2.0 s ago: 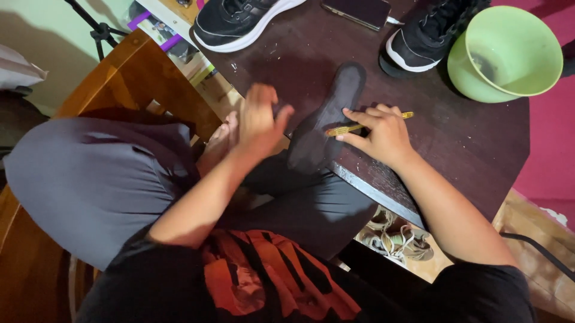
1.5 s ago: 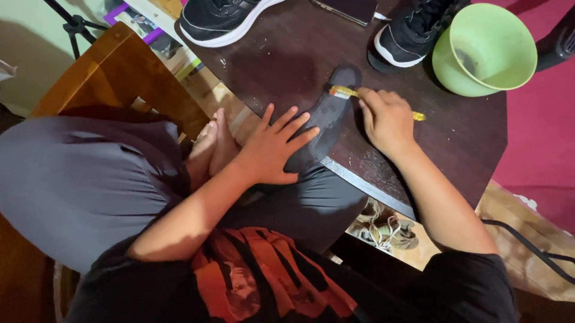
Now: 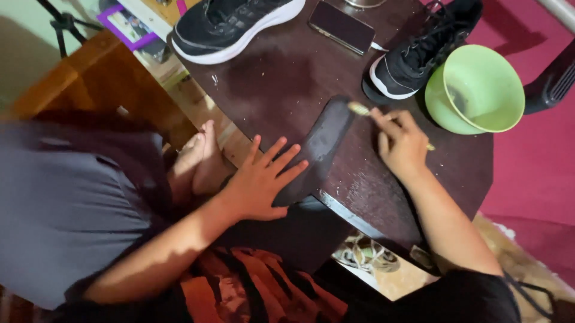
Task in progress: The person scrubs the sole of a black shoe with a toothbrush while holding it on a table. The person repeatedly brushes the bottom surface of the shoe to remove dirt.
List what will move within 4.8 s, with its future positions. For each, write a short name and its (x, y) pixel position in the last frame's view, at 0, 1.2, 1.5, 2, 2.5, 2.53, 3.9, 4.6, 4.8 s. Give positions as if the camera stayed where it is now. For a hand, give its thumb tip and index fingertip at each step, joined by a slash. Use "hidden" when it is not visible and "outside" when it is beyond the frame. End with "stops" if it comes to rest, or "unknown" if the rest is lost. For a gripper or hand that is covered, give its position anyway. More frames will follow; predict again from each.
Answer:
yellow toothbrush: (392, 127) (365, 147) (361, 148) (369, 131) (342, 164) (348, 154) (356, 158) (385, 127) (369, 141)
dark gray shoe insole: (317, 151) (313, 137) (312, 134) (311, 130) (310, 131) (310, 132) (312, 137) (314, 148) (314, 148)
left hand: (284, 208)/(306, 163) (296, 205)/(299, 147) (292, 201)/(299, 145) (304, 199)/(300, 138) (304, 196)/(299, 137) (304, 196)/(298, 137) (286, 195)/(304, 155) (288, 188)/(304, 151) (289, 189)/(302, 152)
right hand: (384, 132)/(374, 117) (348, 155)/(348, 155) (343, 156)/(342, 157) (355, 135)/(347, 131) (327, 175)/(322, 176) (337, 164)/(331, 165) (325, 186)/(345, 175) (350, 132)/(373, 134) (332, 154)/(353, 151)

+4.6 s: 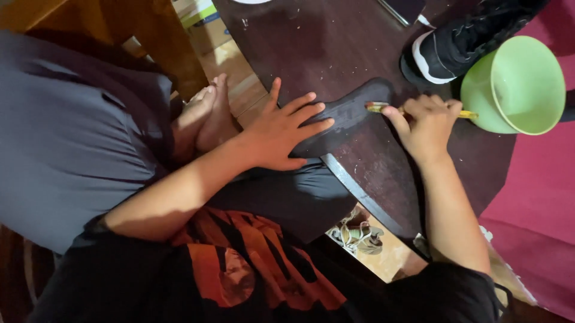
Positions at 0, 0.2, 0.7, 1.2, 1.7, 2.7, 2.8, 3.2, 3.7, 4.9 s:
yellow toothbrush: (420, 111) (400, 123) (391, 130) (433, 108) (416, 107) (402, 118) (405, 113) (428, 103) (428, 110) (399, 122)
dark gray shoe insole: (338, 122) (337, 123) (336, 121) (336, 119) (330, 119) (332, 118) (333, 119) (331, 117) (322, 121) (314, 134)
left hand: (305, 160)/(330, 123) (305, 161)/(328, 124) (305, 157)/(332, 122) (310, 163)/(335, 123) (314, 165)/(334, 122) (315, 166)/(335, 121) (315, 167)/(336, 122) (312, 165)/(334, 121) (308, 166)/(320, 125) (289, 168)/(330, 135)
right hand: (382, 111)/(404, 117) (358, 131)/(380, 131) (351, 143)/(367, 143) (398, 99)/(412, 106) (380, 101)/(393, 108) (366, 122)/(376, 123) (372, 115)/(382, 118) (400, 97)/(405, 105) (400, 107)/(405, 110) (369, 126)/(372, 125)

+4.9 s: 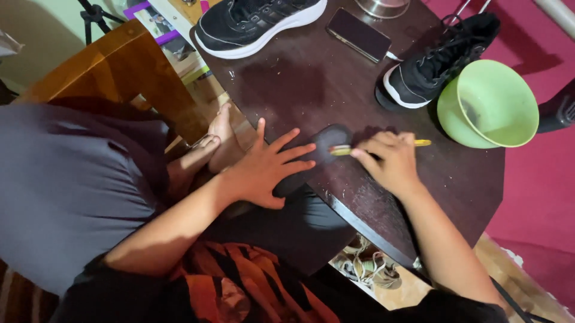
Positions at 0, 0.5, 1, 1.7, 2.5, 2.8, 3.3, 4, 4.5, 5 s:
yellow toothbrush: (380, 147) (372, 148) (377, 149) (402, 131) (404, 126) (400, 130) (384, 140) (402, 126) (408, 129) (385, 135)
dark gray shoe insole: (301, 165) (301, 164) (311, 163) (321, 158) (318, 158) (318, 158) (316, 160) (320, 156) stops
left hand: (281, 198)/(316, 164) (285, 200)/(317, 166) (305, 197)/(323, 159) (303, 208)/(321, 162) (302, 204)/(317, 161) (302, 204)/(318, 161) (301, 204)/(317, 161) (303, 202)/(318, 159) (302, 204)/(317, 161) (307, 202)/(313, 162)
right hand: (353, 153)/(356, 152) (341, 154)/(347, 153) (345, 154)/(350, 154) (373, 123)/(379, 126) (391, 120)/(382, 112) (387, 129)/(376, 120) (368, 141)/(355, 136) (384, 130)/(376, 123) (392, 130)/(383, 123) (368, 146)/(357, 141)

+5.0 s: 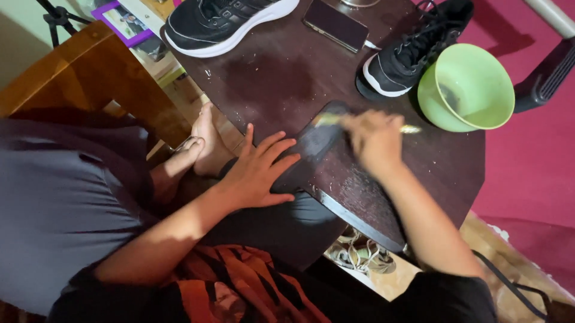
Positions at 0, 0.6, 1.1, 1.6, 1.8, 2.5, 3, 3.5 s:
yellow toothbrush: (368, 124) (387, 115) (381, 121) (377, 120) (357, 134) (364, 128) (374, 120) (369, 118)
dark gray shoe insole: (302, 149) (316, 146) (320, 144) (323, 141) (323, 139) (323, 139) (322, 137) (326, 135)
left hand: (295, 197)/(298, 156) (298, 196)/(300, 158) (302, 196)/(302, 156) (301, 197)/(301, 157) (298, 192)/(301, 157) (297, 189)/(298, 157) (298, 190)/(294, 155) (299, 183)/(294, 159)
right hand: (352, 136)/(341, 132) (370, 119)/(361, 113) (364, 124)/(355, 119) (362, 125)/(352, 123) (343, 146)/(332, 144) (347, 135)/(336, 137) (359, 125)/(349, 126) (354, 120)/(341, 116)

